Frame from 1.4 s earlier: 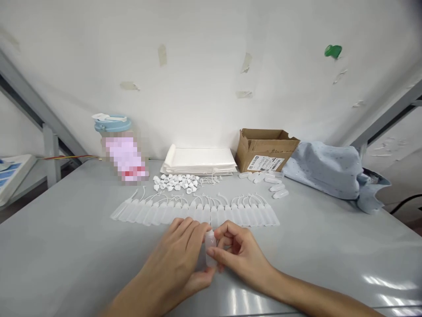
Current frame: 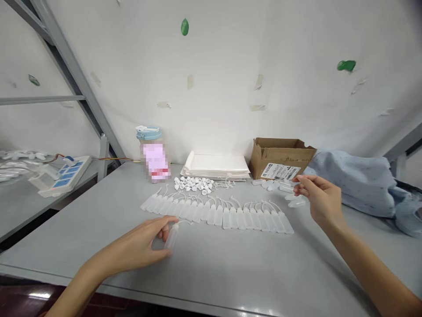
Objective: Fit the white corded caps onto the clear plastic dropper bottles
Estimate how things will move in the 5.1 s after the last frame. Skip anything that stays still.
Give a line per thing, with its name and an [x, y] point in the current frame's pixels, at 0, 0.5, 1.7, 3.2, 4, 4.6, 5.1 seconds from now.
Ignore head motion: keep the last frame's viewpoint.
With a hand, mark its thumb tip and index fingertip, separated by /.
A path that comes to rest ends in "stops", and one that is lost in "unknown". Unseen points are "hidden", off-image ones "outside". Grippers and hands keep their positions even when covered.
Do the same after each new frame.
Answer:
clear plastic dropper bottle: hidden hidden [290, 193] [294, 197] [262, 210] [259, 216] [259, 216]
white corded cap: hidden hidden hidden [231, 196] [245, 211] [251, 213] [256, 205]
left hand: [168, 249]/[179, 223] [168, 247]/[179, 222] [230, 180]/[229, 174] [234, 199]/[234, 205] [244, 212]/[244, 220] [249, 216]/[249, 218] [253, 216]/[257, 209]
right hand: [297, 176]/[298, 181] [294, 179]/[295, 182] [287, 191]/[278, 189] [293, 201]/[286, 197] [262, 213]/[255, 206] [255, 220]/[244, 207] [259, 220]/[253, 206]

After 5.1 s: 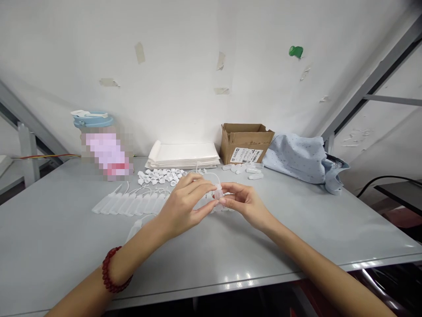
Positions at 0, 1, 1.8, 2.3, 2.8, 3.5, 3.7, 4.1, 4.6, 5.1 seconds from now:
clear plastic dropper bottle: [219, 198] [215, 199] [144, 241] [140, 238] [140, 237] stops
white corded cap: [218, 188] [216, 191] [148, 223] stops
left hand: [215, 199]/[219, 192] [215, 209]/[216, 196] [141, 251]/[150, 231] [133, 249]/[147, 229] [135, 244]/[149, 226] [138, 246]/[146, 225] [146, 217]/[152, 201] [181, 173]/[184, 176] [185, 170]/[187, 173] [183, 165]/[183, 168]
right hand: [221, 202]/[216, 190] [215, 204]/[217, 192] [223, 193]/[225, 178] [224, 193]/[225, 178] [224, 192]/[225, 180] [228, 185]/[227, 183] [240, 172]/[240, 173] [255, 171]/[250, 169] [260, 175]/[252, 170] [264, 179]/[256, 176]

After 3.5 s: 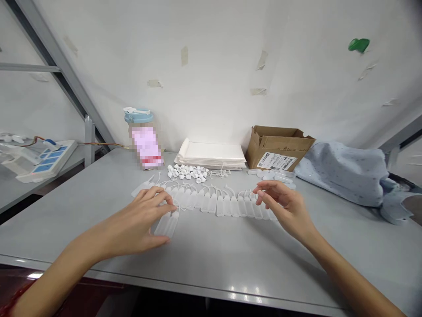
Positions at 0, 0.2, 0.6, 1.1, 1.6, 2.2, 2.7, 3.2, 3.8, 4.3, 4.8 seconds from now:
clear plastic dropper bottle: hidden hidden [291, 180] [291, 182] [293, 187] [270, 178] [242, 197] [243, 200] [244, 203] [244, 202] [245, 206]
white corded cap: hidden hidden hidden [213, 167] [211, 165] [219, 178] [235, 193] [240, 195] [244, 193] [244, 195] [245, 197]
left hand: [169, 234]/[176, 216] [179, 209]/[184, 194] [208, 171]/[210, 174] [213, 169]/[213, 172] [213, 164]/[212, 167] [221, 181]/[220, 183] [235, 193]/[237, 197] [238, 200]/[244, 203] [238, 199]/[244, 196] [240, 204]/[248, 197] [244, 217]/[248, 199]
right hand: [261, 191]/[258, 189] [274, 179]/[272, 180] [287, 180]/[281, 177] [292, 185]/[282, 178] [297, 191]/[286, 185] [271, 185]/[268, 178] [242, 203]/[241, 191] [242, 206]/[239, 193] [246, 203]/[241, 196] [243, 207]/[243, 194] [240, 208]/[241, 203]

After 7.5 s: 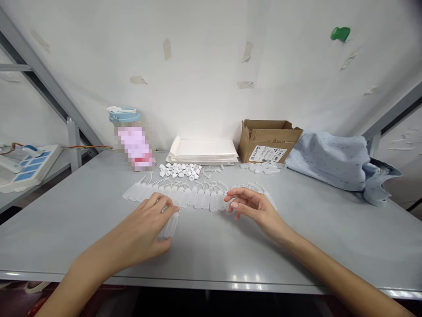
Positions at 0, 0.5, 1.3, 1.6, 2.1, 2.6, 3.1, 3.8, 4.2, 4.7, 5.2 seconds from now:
clear plastic dropper bottle: hidden hidden hidden hidden hidden [272, 168] [273, 171] [236, 182] [236, 189] [236, 193] [233, 194]
white corded cap: hidden hidden hidden hidden hidden hidden [216, 163] [227, 181] [231, 183] stops
left hand: [164, 232]/[179, 218] [165, 232]/[180, 216] [167, 233]/[180, 215] [167, 232]/[179, 214] [184, 203]/[194, 195] [215, 174]/[214, 168] [216, 164]/[215, 169] [227, 180]/[229, 183] [230, 181]/[233, 183] [232, 184]/[230, 181] [232, 195]/[233, 188]
right hand: [232, 203]/[227, 196] [233, 201]/[228, 195] [235, 200]/[230, 194] [236, 200]/[231, 194] [265, 169]/[262, 168] [272, 170]/[265, 166] [274, 173]/[266, 169] [242, 186]/[248, 188] [236, 196]/[236, 182] [235, 200]/[234, 185] [234, 198]/[230, 189]

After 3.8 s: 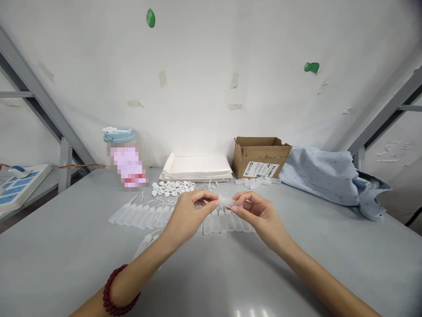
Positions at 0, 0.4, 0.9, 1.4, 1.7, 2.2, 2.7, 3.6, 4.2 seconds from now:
clear plastic dropper bottle: [228, 203] [229, 210] [229, 214] [225, 215] [221, 230] [183, 250] [168, 255] [173, 254] [169, 252]
white corded cap: [219, 201] [223, 203] [225, 206] [223, 206] [219, 214] [187, 233] [174, 239] stops
left hand: [219, 200]/[221, 202] [222, 201]/[225, 203] [224, 204]/[222, 201] [224, 217]/[225, 208] [221, 242]/[220, 212] [181, 256]/[190, 234] [161, 267]/[174, 248] [167, 265]/[174, 249] [160, 263]/[172, 246]
right hand: [234, 207]/[241, 208] [228, 217]/[228, 201] [227, 222]/[226, 206] [226, 220]/[223, 210] [223, 228]/[213, 221] [209, 240]/[202, 228] [218, 221]/[213, 218] [243, 194]/[242, 193] [244, 194]/[243, 193]

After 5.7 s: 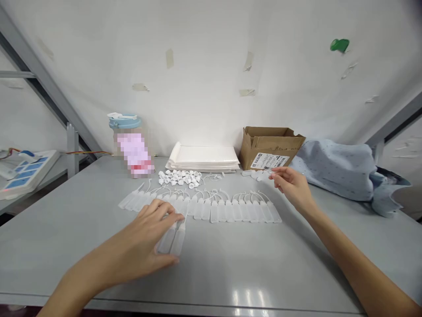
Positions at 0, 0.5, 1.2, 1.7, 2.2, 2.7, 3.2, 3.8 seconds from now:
clear plastic dropper bottle: hidden hidden [265, 180] [255, 180] [239, 198] [236, 203] [236, 208] [214, 229]
white corded cap: hidden hidden [219, 164] [219, 177] [231, 193] [233, 194] [236, 196] [215, 214]
left hand: [175, 251]/[185, 224] [213, 174]/[214, 173] [221, 165]/[222, 168] [220, 178]/[220, 177] [231, 192]/[232, 194] [234, 192]/[234, 199] [233, 215]/[242, 197] [211, 237]/[219, 212]
right hand: [272, 174]/[270, 173] [270, 180]/[261, 176] [272, 181]/[261, 177] [262, 184]/[254, 176] [244, 203]/[234, 189] [236, 211]/[231, 193] [236, 208]/[236, 197] [208, 232]/[216, 221]

